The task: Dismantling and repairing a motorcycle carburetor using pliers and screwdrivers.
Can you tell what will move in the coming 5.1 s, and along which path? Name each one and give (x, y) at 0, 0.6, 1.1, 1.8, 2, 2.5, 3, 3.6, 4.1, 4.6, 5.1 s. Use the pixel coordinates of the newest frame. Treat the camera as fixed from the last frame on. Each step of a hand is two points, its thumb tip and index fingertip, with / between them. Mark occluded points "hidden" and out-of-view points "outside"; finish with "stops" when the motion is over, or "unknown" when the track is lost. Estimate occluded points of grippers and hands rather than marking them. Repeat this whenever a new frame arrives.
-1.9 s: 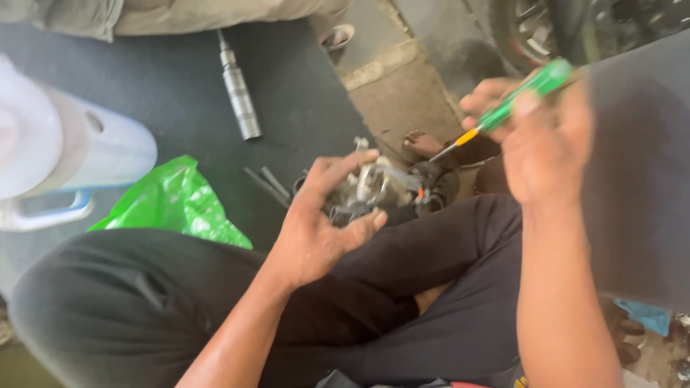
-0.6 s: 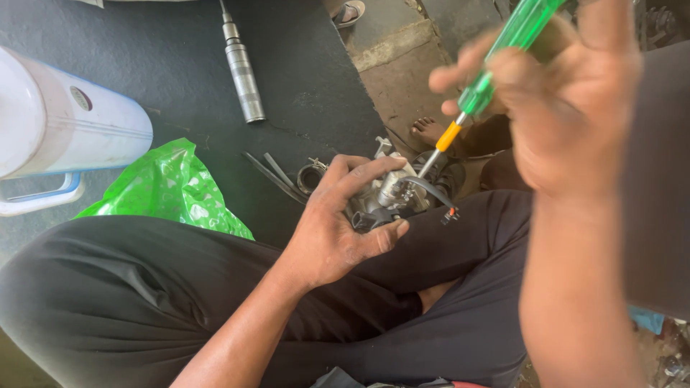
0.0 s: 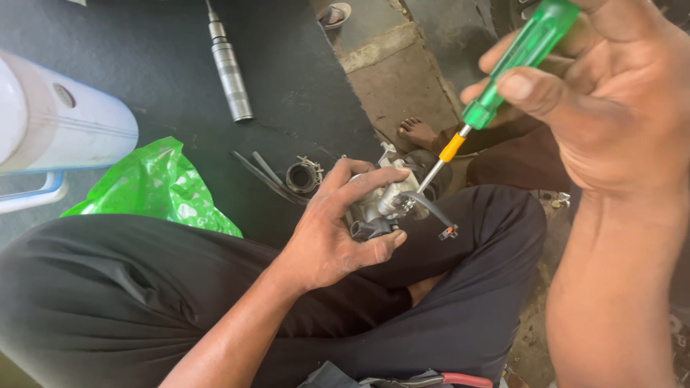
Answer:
green-handled screwdriver: (485, 106) (492, 117) (492, 116) (480, 115) (472, 111) (455, 101) (467, 95) (424, 175) (418, 160) (457, 150) (432, 179)
metal carburetor: (385, 199) (388, 203) (387, 207) (395, 227) (382, 224) (371, 220) (378, 221) (370, 202) (360, 192) (334, 227) (327, 228)
left hand: (399, 247)/(404, 173) (396, 249)/(407, 176) (395, 250)/(406, 170) (381, 235)/(401, 186) (366, 197)/(389, 186) (348, 177)/(378, 184) (363, 192)/(384, 187) (357, 190)/(367, 159) (344, 182)/(355, 150) (271, 166)/(353, 186) (251, 156)/(327, 185)
right hand: (507, 76)/outside (543, 85)/(533, 29) (531, 83)/(511, 66) (550, 74)/(526, 76) (540, 74)/(508, 81) (492, 64)/(481, 60) (507, 74)/(501, 71) (398, 195)/(390, 164) (394, 179)/(378, 167) (433, 167)/(403, 150) (411, 203)/(381, 177)

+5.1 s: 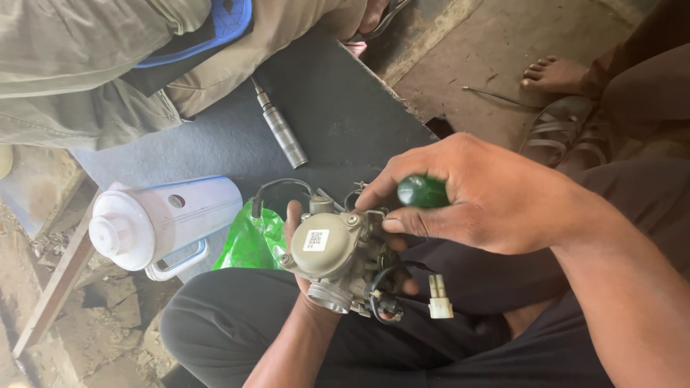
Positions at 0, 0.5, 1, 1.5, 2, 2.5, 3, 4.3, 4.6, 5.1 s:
green-handled screwdriver: (423, 192) (425, 177) (421, 170) (417, 143) (407, 171) (400, 168) (411, 160) (398, 169) (405, 157) (461, 100)
metal carburetor: (340, 259) (341, 249) (338, 245) (358, 225) (368, 217) (354, 204) (351, 197) (342, 197) (357, 211) (364, 207)
left hand: (290, 202)/(356, 209) (279, 198)/(364, 206) (281, 199)/(360, 203) (294, 208)/(363, 187) (331, 210)/(355, 178) (347, 217)/(343, 172) (357, 221)/(344, 174) (340, 226)/(338, 180) (333, 219)/(342, 171) (307, 208)/(340, 164)
right hand: (391, 229)/(363, 206) (387, 222)/(367, 201) (383, 214)/(365, 196) (387, 175)/(367, 164) (373, 198)/(369, 177) (363, 201)/(380, 176) (378, 200)/(382, 176) (362, 205)/(363, 178) (365, 195)/(372, 181) (415, 132)/(416, 122)

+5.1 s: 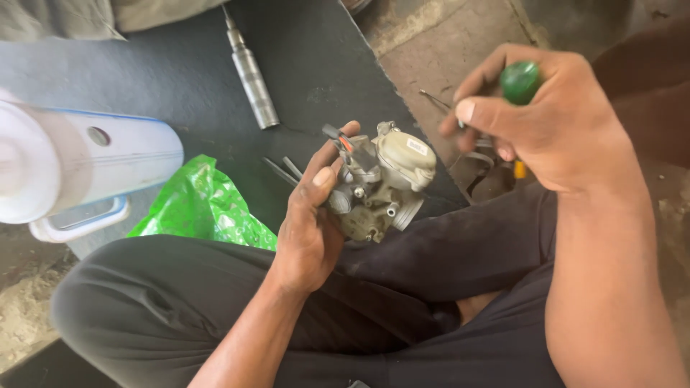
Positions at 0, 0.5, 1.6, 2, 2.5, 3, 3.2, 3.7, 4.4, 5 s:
green-handled screwdriver: (520, 88) (436, 129) (459, 112) (391, 147) (410, 110) (564, 78) (616, 87) (560, 63) (601, 107) (558, 167)
metal carburetor: (383, 181) (367, 155) (344, 178) (325, 189) (332, 182) (331, 170) (348, 161) (344, 149) (346, 174) (330, 167)
left hand: (327, 169)/(356, 129) (316, 139)/(339, 102) (301, 122)/(340, 122) (287, 112)/(335, 122) (285, 110)/(336, 113) (279, 107)/(324, 113) (280, 108)/(326, 112) (238, 125)/(303, 104) (279, 114)/(328, 111) (273, 109)/(324, 104)
right hand: (461, 111)/(459, 102) (392, 161)/(391, 131) (433, 137)/(433, 124) (388, 164)/(397, 152) (397, 129)/(407, 108) outside (687, 12)/(641, 23) (643, 3)/(622, 24) outside outside/(622, 127)

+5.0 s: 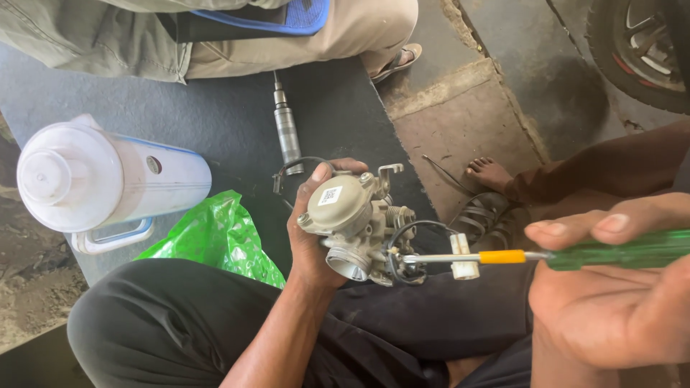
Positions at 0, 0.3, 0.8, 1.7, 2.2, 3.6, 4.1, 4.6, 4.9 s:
green-handled screwdriver: (561, 259) (558, 255) (531, 177) (366, 231) (431, 241) outside (678, 266) (392, 247) (353, 282)
metal carburetor: (356, 226) (357, 226) (288, 183) (261, 188) (172, 379) hidden hidden (234, 303) (242, 265)
long black rubber hose: hidden hidden (343, 254) (343, 254) hidden outside (631, 233) (327, 237) (225, 238)
black rubber ring with metal clamp: hidden hidden (342, 226) (342, 226) hidden outside (676, 272) (461, 268) (373, 267)
left hand: (314, 169)/(358, 170) (316, 167)/(360, 168) (221, 162)/(253, 169) (184, 161)/(219, 178) (93, 360)/(91, 318) (226, 314)/(242, 315) outside (207, 261)/(218, 248) (199, 249)/(207, 244)
right hand: outside/(613, 234) outside/(615, 235) (462, 199)/(474, 182) (357, 237)/(357, 222) (355, 232)/(355, 209) outside (653, 302)/(676, 269) (376, 270)/(417, 224) (273, 269)/(280, 250)

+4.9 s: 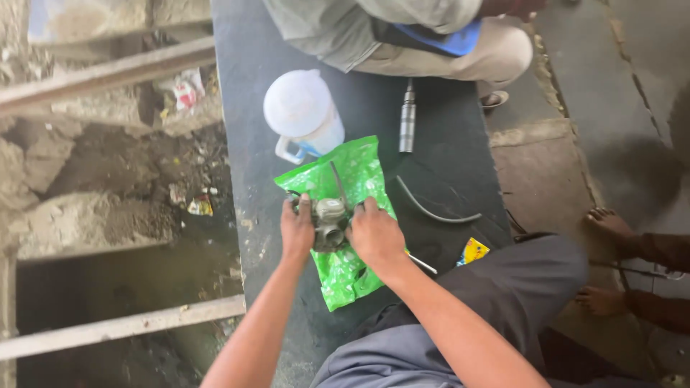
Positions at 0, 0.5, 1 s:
green-handled screwdriver: (416, 261) (418, 207) (457, 230)
metal carburetor: (328, 223) (335, 236) (331, 248)
long black rubber hose: (341, 189) (355, 226) (355, 226)
black rubber ring with metal clamp: (461, 229) (369, 213) (369, 213)
left hand: (307, 197)/(306, 199) (324, 200)/(305, 200) (321, 210)/(312, 215)
right hand: (356, 230)/(366, 219) (403, 215)/(412, 204) (457, 239)/(458, 227)

